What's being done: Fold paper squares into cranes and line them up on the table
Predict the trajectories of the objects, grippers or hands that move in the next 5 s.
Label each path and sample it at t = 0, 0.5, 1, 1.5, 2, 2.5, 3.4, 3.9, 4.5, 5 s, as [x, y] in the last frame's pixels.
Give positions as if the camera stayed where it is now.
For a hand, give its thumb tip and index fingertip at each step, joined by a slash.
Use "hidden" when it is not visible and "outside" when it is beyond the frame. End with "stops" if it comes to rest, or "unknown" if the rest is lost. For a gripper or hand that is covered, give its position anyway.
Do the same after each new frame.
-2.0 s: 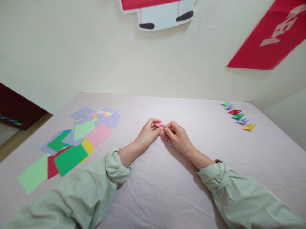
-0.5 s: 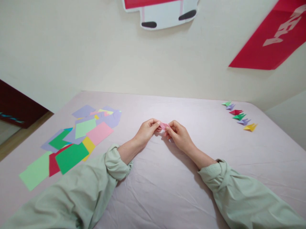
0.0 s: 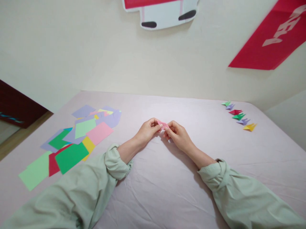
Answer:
pink folded origami paper: [163, 125] [162, 125] [161, 124] [164, 130] [164, 130] [165, 134] [165, 134] [167, 135] hidden hidden
left hand: [164, 126]/[161, 126] [166, 127]/[164, 128] [163, 123]/[163, 124] [166, 129]/[165, 132] [162, 127]/[165, 129] [166, 131]/[165, 136] [168, 134]/[164, 140] [170, 138]/[163, 146] [170, 152]/[169, 138] [169, 152]/[169, 140]
right hand: [164, 127]/[166, 131] [163, 128]/[167, 132] [165, 127]/[168, 132] [165, 128]/[168, 131] [166, 128]/[169, 132] [166, 128]/[169, 131] [165, 128]/[169, 132] [167, 128]/[170, 134] [167, 129]/[166, 130] [168, 142]/[164, 135]

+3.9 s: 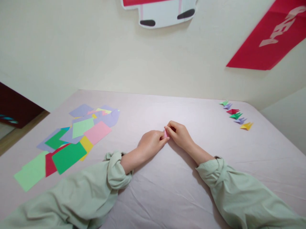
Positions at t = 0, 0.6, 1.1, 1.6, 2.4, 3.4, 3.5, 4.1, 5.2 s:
left hand: [169, 137]/[162, 145] [169, 151]/[167, 137] [168, 151]/[167, 139] [168, 159]/[165, 143] [158, 144]/[165, 137] [160, 148]/[164, 140] [159, 149]/[164, 141] [160, 150]/[166, 141] [164, 142]/[164, 140]
right hand: [165, 127]/[168, 133] [165, 129]/[164, 129] [167, 141]/[162, 134] [167, 140]/[163, 132] [169, 149]/[165, 136] [165, 144]/[162, 133] [166, 142]/[163, 132] [166, 141]/[163, 130] [168, 139]/[162, 137]

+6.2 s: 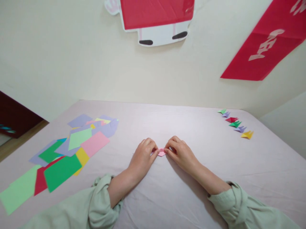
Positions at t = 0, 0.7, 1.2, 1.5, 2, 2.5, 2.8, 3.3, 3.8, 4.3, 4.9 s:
pink folded origami paper: [162, 152] [161, 152] [161, 151] [161, 152] [162, 151] [163, 151] [162, 145] [162, 145] [161, 143] [163, 146] [164, 147]
left hand: [159, 150]/[157, 153] [158, 150]/[160, 151] [158, 150]/[160, 150] [157, 156]/[159, 154] [156, 161]/[159, 150] [158, 157]/[163, 151] [159, 146]/[163, 148] [161, 145]/[164, 149] [160, 145]/[161, 149] [163, 147]/[165, 151] [164, 148]/[166, 154]
right hand: [165, 149]/[166, 152] [170, 150]/[167, 151] [168, 153]/[162, 155] [172, 158]/[164, 153] [175, 156]/[168, 152] [168, 149]/[166, 148] [171, 143]/[169, 141] [168, 150]/[166, 149] [167, 150]/[165, 150] [167, 151]/[164, 152] [165, 150]/[165, 152]

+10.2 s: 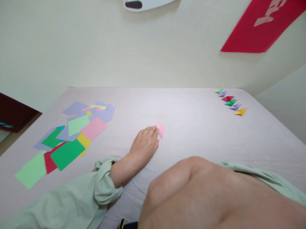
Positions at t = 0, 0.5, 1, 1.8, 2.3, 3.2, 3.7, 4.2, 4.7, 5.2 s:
pink folded origami paper: [160, 130] [160, 130] [160, 130] [162, 123] stops
left hand: [156, 139]/[159, 130] [156, 139]/[159, 130] [157, 137]/[161, 128] [158, 130]/[163, 121] [153, 132]/[160, 125] [157, 130]/[161, 125] [160, 129]/[161, 126] [161, 122]/[159, 124] [159, 122]/[160, 123] [160, 127]/[164, 123]

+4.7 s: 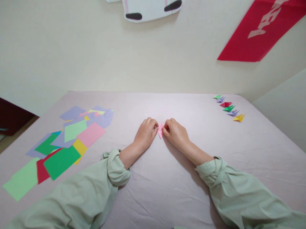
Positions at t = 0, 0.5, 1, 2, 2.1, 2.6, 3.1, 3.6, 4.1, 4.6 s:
left hand: [157, 128]/[158, 128] [158, 133]/[163, 129] [156, 133]/[159, 131] [155, 137]/[160, 132] [154, 137]/[159, 132] [154, 138]/[160, 130] [154, 134]/[161, 129] [160, 135]/[162, 129] [156, 127]/[159, 129] [153, 131]/[159, 126]
right hand: [165, 128]/[165, 130] [166, 129]/[164, 130] [166, 134]/[163, 135] [165, 137]/[163, 135] [166, 138]/[164, 136] [161, 134]/[160, 126] [166, 132]/[162, 125] [169, 119]/[166, 119] [166, 122]/[165, 120] [164, 129]/[161, 122]

